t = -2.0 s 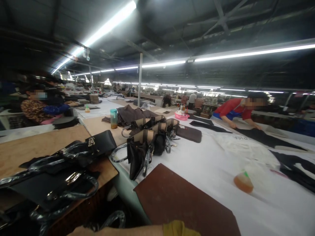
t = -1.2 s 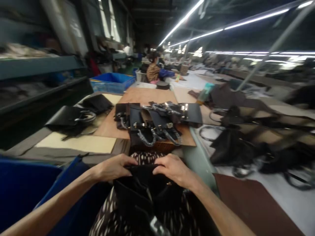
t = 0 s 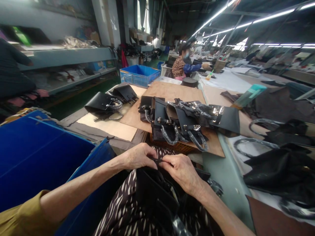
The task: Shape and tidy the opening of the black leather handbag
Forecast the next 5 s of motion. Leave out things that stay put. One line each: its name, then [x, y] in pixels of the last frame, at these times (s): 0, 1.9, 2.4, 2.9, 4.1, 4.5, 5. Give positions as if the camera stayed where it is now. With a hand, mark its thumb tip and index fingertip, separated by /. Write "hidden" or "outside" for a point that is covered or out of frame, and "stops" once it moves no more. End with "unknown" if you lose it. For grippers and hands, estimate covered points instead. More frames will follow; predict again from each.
black leather handbag with plastic-wrapped handles: [161, 198] hidden hidden [203, 200] [164, 205] [156, 207] [153, 204]
right hand: [162, 162]/[165, 170] [188, 184]/[176, 158] unknown

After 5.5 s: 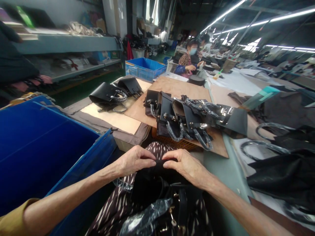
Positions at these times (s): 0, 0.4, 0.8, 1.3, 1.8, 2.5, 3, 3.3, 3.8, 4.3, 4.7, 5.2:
black leather handbag with plastic-wrapped handles: [161, 195] [161, 195] [164, 190] [167, 168] [167, 173] [163, 194] [163, 194] [163, 196] [165, 196] [163, 196] [162, 194] [158, 197]
left hand: [155, 164]/[157, 167] [156, 163]/[157, 167] [162, 165]/[160, 166] [158, 169]/[161, 169] [158, 168]/[159, 172] [164, 165]/[161, 167] [165, 166]/[162, 168] [168, 167]/[165, 164] [169, 165]/[167, 170] [173, 165]/[171, 165] [172, 165]/[168, 168] [177, 166]/[170, 166]
right hand: [165, 165]/[162, 166] [166, 163]/[163, 166] [167, 162]/[162, 164] [174, 174]/[168, 164] [168, 168]/[170, 169] [181, 180]/[175, 159] [177, 165]/[179, 169] [176, 163]/[178, 169] [178, 168]/[175, 171] [183, 174]/[174, 162] [195, 177]/[187, 169] [187, 167]/[190, 176]

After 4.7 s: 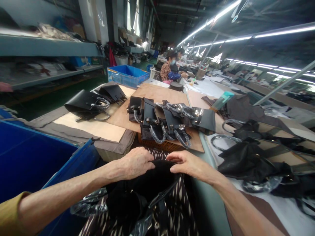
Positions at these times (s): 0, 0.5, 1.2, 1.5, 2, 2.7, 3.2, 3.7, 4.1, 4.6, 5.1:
left hand: [153, 166]/[150, 169] [157, 166]/[152, 167] [146, 157]/[139, 168] [129, 174]/[125, 179] [82, 164]/[79, 172] [128, 173]/[121, 178] [78, 156]/[76, 161] [126, 159]/[124, 158] [128, 158]/[123, 167] [88, 140]/[87, 144] [140, 167]/[134, 175]
right hand: [172, 172]/[166, 167] [165, 165]/[168, 173] [161, 164]/[158, 168] [156, 169]/[158, 169] [150, 166]/[150, 170] [148, 168]/[147, 171] [151, 166]/[153, 170] [150, 167]/[150, 170] [150, 167]/[153, 172] [149, 167]/[152, 171] [177, 173]/[169, 164]

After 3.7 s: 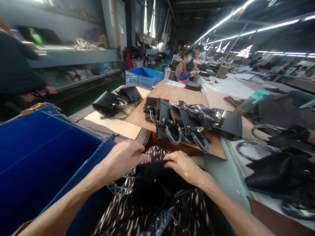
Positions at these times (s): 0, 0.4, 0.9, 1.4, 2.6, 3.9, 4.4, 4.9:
black leather handbag with plastic-wrapped handles: [161, 195] [164, 195] [162, 195] [166, 191] [173, 200] [165, 185] [155, 167] [151, 181]
left hand: [145, 155]/[143, 154] [147, 154]/[142, 163] [113, 135]/[112, 138] [157, 165]/[151, 172] [162, 135]/[159, 141] [134, 173]/[148, 166] [129, 173]/[149, 165] [110, 179]/[134, 174]
right hand: [166, 166]/[166, 170] [167, 166]/[170, 171] [166, 166]/[168, 170] [196, 176]/[186, 166] [179, 167]/[180, 173] [243, 189]/[239, 174] unknown

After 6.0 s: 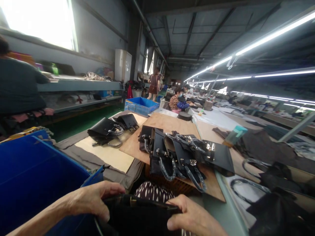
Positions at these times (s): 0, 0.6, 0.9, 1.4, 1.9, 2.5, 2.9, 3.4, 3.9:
black leather handbag with plastic-wrapped handles: [140, 218] outside outside outside outside outside outside outside outside
left hand: [103, 226]/[127, 198] [137, 210]/[138, 202] [139, 226]/[141, 213] [142, 230]/outside outside [140, 213]/[134, 225] [141, 209]/[136, 218] [139, 201]/[134, 206] [138, 200]/[135, 206]
right hand: [174, 231]/[176, 230] [172, 226]/[169, 227] [167, 221]/[167, 223] [167, 219]/[168, 225] [166, 222]/[166, 226] [165, 216]/[161, 207] [168, 212]/[167, 221] [169, 208]/[167, 216] [168, 206]/[168, 216]

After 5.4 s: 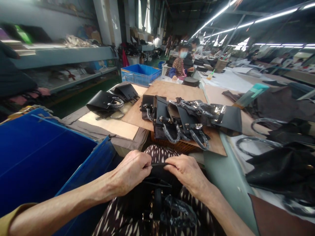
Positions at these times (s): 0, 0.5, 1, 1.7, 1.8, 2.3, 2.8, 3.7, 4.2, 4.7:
black leather handbag with plastic-wrapped handles: [157, 198] [153, 201] [150, 207] [172, 190] [171, 193] [174, 201] [170, 199] [167, 195] [167, 196] [175, 195]
left hand: [147, 167]/[143, 172] [145, 169]/[140, 174] [147, 173]/[145, 176] [151, 170]/[157, 158] [148, 164]/[159, 160] [153, 172]/[161, 170] [157, 165]/[162, 167] [157, 162]/[148, 163] [160, 161]/[151, 162] [158, 161]/[151, 162]
right hand: [166, 165]/[168, 170] [157, 167]/[158, 170] [153, 169]/[152, 173] [179, 159]/[180, 165] [181, 162]/[184, 169] [178, 172]/[176, 176] [171, 168]/[171, 163] [167, 163]/[173, 170] [163, 161]/[165, 166] [199, 171]/[207, 183]

